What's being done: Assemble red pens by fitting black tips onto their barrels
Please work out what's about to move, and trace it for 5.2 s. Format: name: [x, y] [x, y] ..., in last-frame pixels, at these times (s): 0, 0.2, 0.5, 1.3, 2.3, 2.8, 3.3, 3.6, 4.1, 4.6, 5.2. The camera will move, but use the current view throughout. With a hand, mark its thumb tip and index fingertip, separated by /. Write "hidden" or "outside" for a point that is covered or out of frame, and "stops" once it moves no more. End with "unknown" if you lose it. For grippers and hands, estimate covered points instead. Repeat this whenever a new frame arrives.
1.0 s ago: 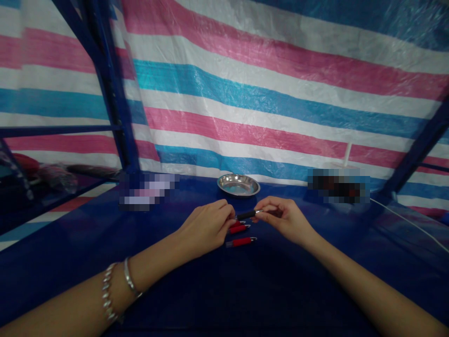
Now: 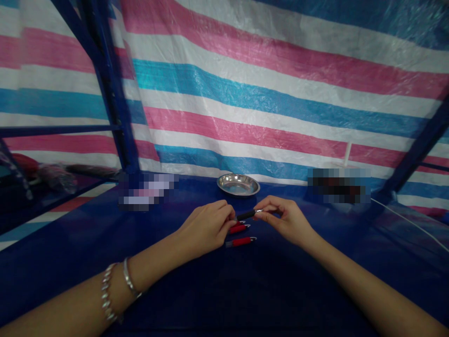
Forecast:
black pen: [245, 215] [245, 216] [245, 216] [245, 216] [245, 215] [245, 215] [245, 215] [245, 214] [246, 216] [246, 216] [241, 205]
left hand: [232, 221]/[233, 223] [233, 223]/[232, 224] [234, 222]/[233, 224] [234, 221]/[233, 223] [232, 220]/[233, 223] [234, 221]/[234, 222] [235, 217]/[232, 221] [235, 218]/[233, 223] [235, 219]/[233, 226] [238, 221]/[236, 226] [229, 212]/[226, 216]
right hand: [256, 215]/[255, 213] [255, 213]/[256, 215] [256, 210]/[261, 227] [255, 212]/[259, 220] [256, 214]/[257, 219] [256, 213]/[257, 217] [256, 213]/[257, 217] [256, 212]/[257, 217] [256, 213]/[258, 219] [256, 212]/[256, 217] [258, 207]/[256, 199]

